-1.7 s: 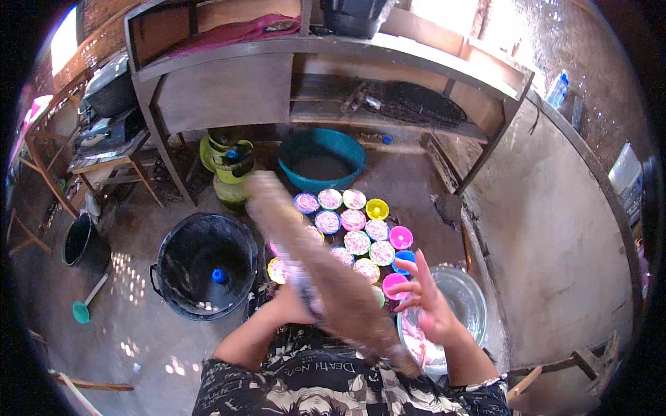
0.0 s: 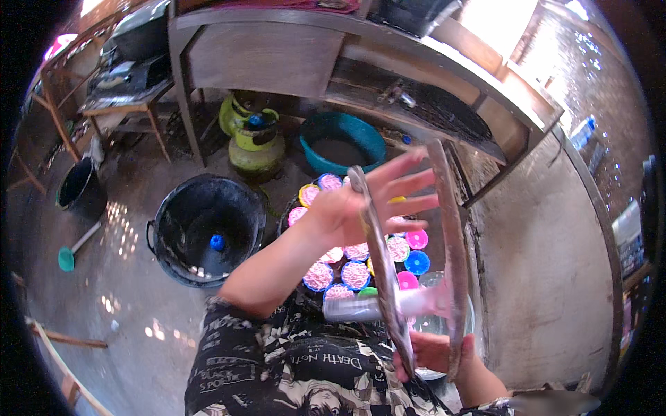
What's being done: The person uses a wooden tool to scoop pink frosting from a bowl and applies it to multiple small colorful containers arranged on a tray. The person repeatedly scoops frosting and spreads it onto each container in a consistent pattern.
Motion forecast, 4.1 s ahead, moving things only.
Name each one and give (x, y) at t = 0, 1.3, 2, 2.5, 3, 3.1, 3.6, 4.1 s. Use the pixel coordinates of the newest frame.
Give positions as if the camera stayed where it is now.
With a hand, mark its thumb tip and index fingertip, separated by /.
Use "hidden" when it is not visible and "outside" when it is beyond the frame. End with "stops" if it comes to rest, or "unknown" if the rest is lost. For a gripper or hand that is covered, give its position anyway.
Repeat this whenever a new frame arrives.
wooden press handle with white plunger: (454, 279) (428, 278) (420, 288) (350, 232) (313, 218) (323, 222) (444, 258) (454, 268)
wooden press handle with metal cylinder: (387, 291) (405, 289) (394, 294) (360, 295) (326, 294) (333, 302) (416, 261) (432, 278)
pink plastic mold: (407, 282) (407, 282) (407, 282) (407, 282) (390, 289) stops
left hand: (375, 244)/(431, 161) (355, 176)/(382, 185) (346, 175)/(387, 186) (368, 260)/(373, 232) (348, 261)/(348, 241) (356, 265)/(356, 243) (414, 272)/(425, 233) (399, 165)/(435, 172)
right hand: (458, 335)/(395, 333) (461, 318)/(432, 321) (455, 332)/(425, 332) (416, 284)/(423, 277) (400, 290)/(401, 289) (400, 289)/(401, 288) (465, 301)/(409, 308) (479, 293)/(438, 321)

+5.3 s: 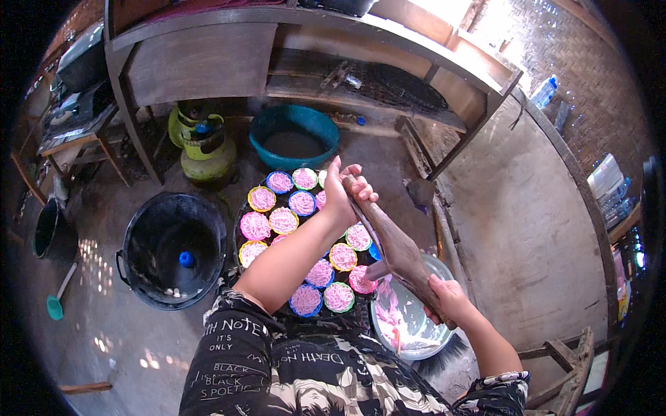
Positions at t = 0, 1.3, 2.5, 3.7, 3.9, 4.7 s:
wooden press handle with white plunger: (401, 253) (253, 232) (427, 291) (275, 184) (230, 179) (215, 204)
wooden press handle with metal cylinder: (382, 260) (279, 275) (443, 205) (181, 154) (147, 142) (132, 146)
wooden spatula: (399, 339) (399, 339) (399, 339) (399, 326) (414, 332) (386, 328)
left hand: (335, 156)/(355, 167) (255, 218)/(287, 212) (398, 257)/(400, 245) (168, 169)/(197, 141) (143, 149)/(156, 129) (127, 160)/(141, 129)
right hand: (429, 276)/(422, 301) (384, 243)/(387, 241) (449, 298)/(466, 256) (388, 333)/(392, 333) (413, 343)/(413, 338) (373, 336)/(375, 336)

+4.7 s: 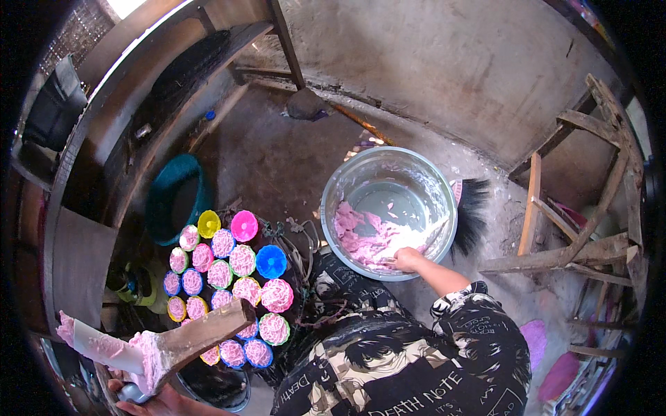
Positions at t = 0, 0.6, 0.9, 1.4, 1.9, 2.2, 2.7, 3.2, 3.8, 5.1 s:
wooden press handle with white plunger: (166, 352) (252, 296) (340, 269) (342, 254) (330, 254) (341, 257) (326, 254) (337, 250) (336, 237) (364, 252)
wooden press handle with metal cylinder: (112, 390) (145, 332) (304, 244) (307, 232) (281, 224) (307, 233) (268, 216) (297, 226) (278, 204) (343, 191)
wooden spatula: (390, 257) (417, 213) (418, 212) (453, 285) (384, 236) (340, 257) (356, 279) (307, 283) (295, 224) (389, 207)
left hand: (119, 399)/(105, 378) (164, 318)/(167, 296) (311, 259)/(296, 229) (302, 244)/(294, 229) (285, 234)/(281, 219) (306, 242)/(294, 226) (277, 223)/(276, 210) (299, 239)/(285, 225) (276, 203)/(275, 191) (342, 195)/(334, 189)
right hand: (392, 267)/(396, 262) (454, 225)/(445, 215) (471, 215)/(451, 195) (358, 277)/(318, 270) (436, 213)/(440, 173) (366, 234)/(382, 198) (424, 227)/(421, 184) (341, 241)/(360, 207) (379, 218)/(371, 192) (403, 212)/(405, 204)

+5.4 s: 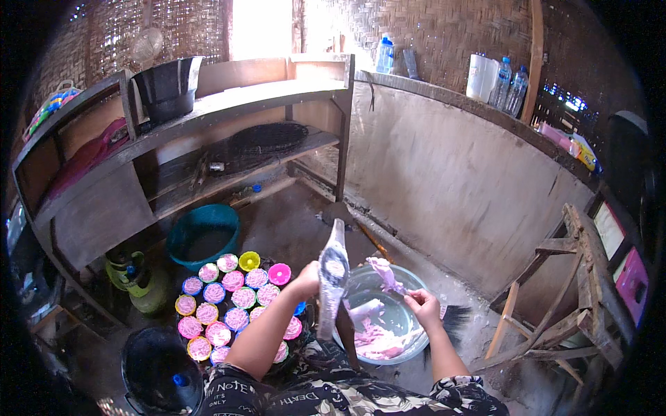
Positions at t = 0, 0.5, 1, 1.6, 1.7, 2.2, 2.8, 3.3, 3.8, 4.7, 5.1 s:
wooden press handle with white plunger: (349, 322) (331, 313) (293, 286) (215, 350) (174, 371) (133, 395) (151, 400) (220, 343) (260, 315) (250, 322) (254, 329)
wooden press handle with metal cylinder: (332, 274) (260, 280) (262, 299) (166, 374) (155, 382) (154, 384) (162, 382) (208, 368) (244, 358) (242, 342) (249, 346)
wooden spatula: (395, 284) (382, 354) stops
round dark tray of colorful molds: (237, 310) (237, 310) (237, 310) (237, 310) (237, 310) (245, 321) (242, 319) (234, 318) stops
left hand: (336, 274)/(337, 272) (278, 280)/(284, 242) (276, 315)/(271, 293) (221, 351)/(201, 331) (186, 359)/(170, 342) (149, 373)/(150, 352) (193, 381)/(171, 354) (222, 359)/(198, 322) (153, 298)/(154, 221) (156, 285)/(172, 276) (164, 291)/(182, 290)
right hand: (405, 302)/(408, 300) (376, 308)/(318, 322) (311, 340)/(300, 287) (265, 329)/(249, 288) (284, 282)/(282, 265) (301, 291)/(303, 294) (306, 334)/(307, 334) (326, 351)/(312, 342) (352, 324)/(319, 375) (305, 329)/(312, 346) (302, 338)/(317, 351)

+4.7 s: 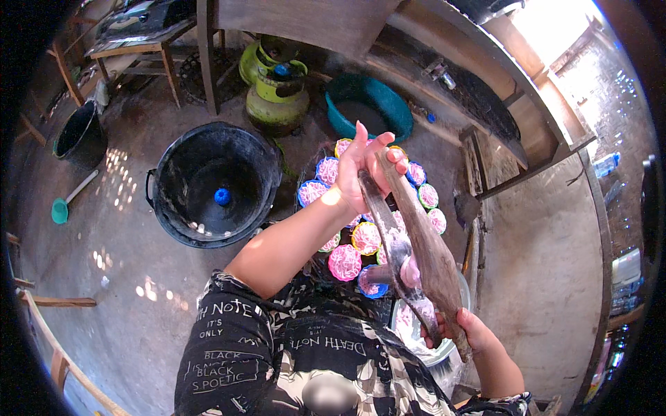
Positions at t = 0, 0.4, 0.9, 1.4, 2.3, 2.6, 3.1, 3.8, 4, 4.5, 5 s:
wooden press handle with white plunger: (433, 265) (430, 274) (428, 282) (475, 268) (453, 281) (457, 274) (475, 262) (286, 229) (291, 229) (287, 235) (297, 243)
wooden press handle with metal cylinder: (401, 270) (403, 280) (403, 285) (452, 274) (434, 282) (438, 275) (452, 262) (316, 281) (321, 282) (316, 282) (325, 300)
left hand: (354, 123)/(390, 137) (355, 136)/(381, 159) (358, 138)/(387, 162) (431, 126)/(471, 146) (415, 154)/(437, 174) (422, 150)/(441, 172) (448, 224)/(461, 209) (308, 230)/(314, 229) (318, 232)/(320, 235) (314, 247)/(316, 233) (318, 233)/(325, 215)
right hand: (463, 313)/(425, 316) (459, 321)/(427, 325) (455, 329)/(425, 327) (495, 306)/(453, 312) (469, 311)/(451, 331) (467, 309)/(453, 326) (485, 309)/(454, 316) (380, 295)/(388, 276) (383, 291)/(390, 281) (391, 293)/(394, 289) (393, 289)/(396, 279)

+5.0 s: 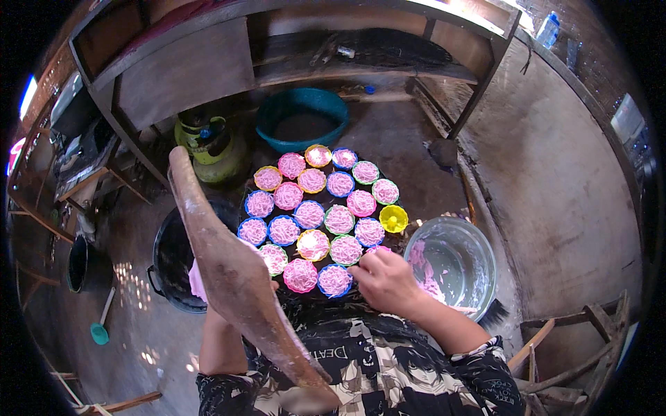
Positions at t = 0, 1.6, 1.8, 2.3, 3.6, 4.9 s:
wooden press handle with white plunger: (237, 281) (425, 233) (411, 226) (408, 235) (411, 243) (451, 262)
wooden press handle with metal cylinder: (283, 317) (342, 175) (335, 153) (344, 162) (364, 196) (450, 225)
wooden spatula: hidden (423, 311) (420, 307) (414, 313) (458, 293) (519, 232)
left hand: (247, 266)/(253, 247) (327, 207)/(365, 164) (315, 197)/(358, 146) (326, 215)/(360, 159) (403, 205)/(393, 191) (453, 232)/(448, 215)
right hand: (360, 281)/(358, 270) (423, 301)/(431, 302) (425, 312)/(426, 312) (424, 320)/(425, 320) (475, 306)/(468, 307) (548, 258)/(550, 252)

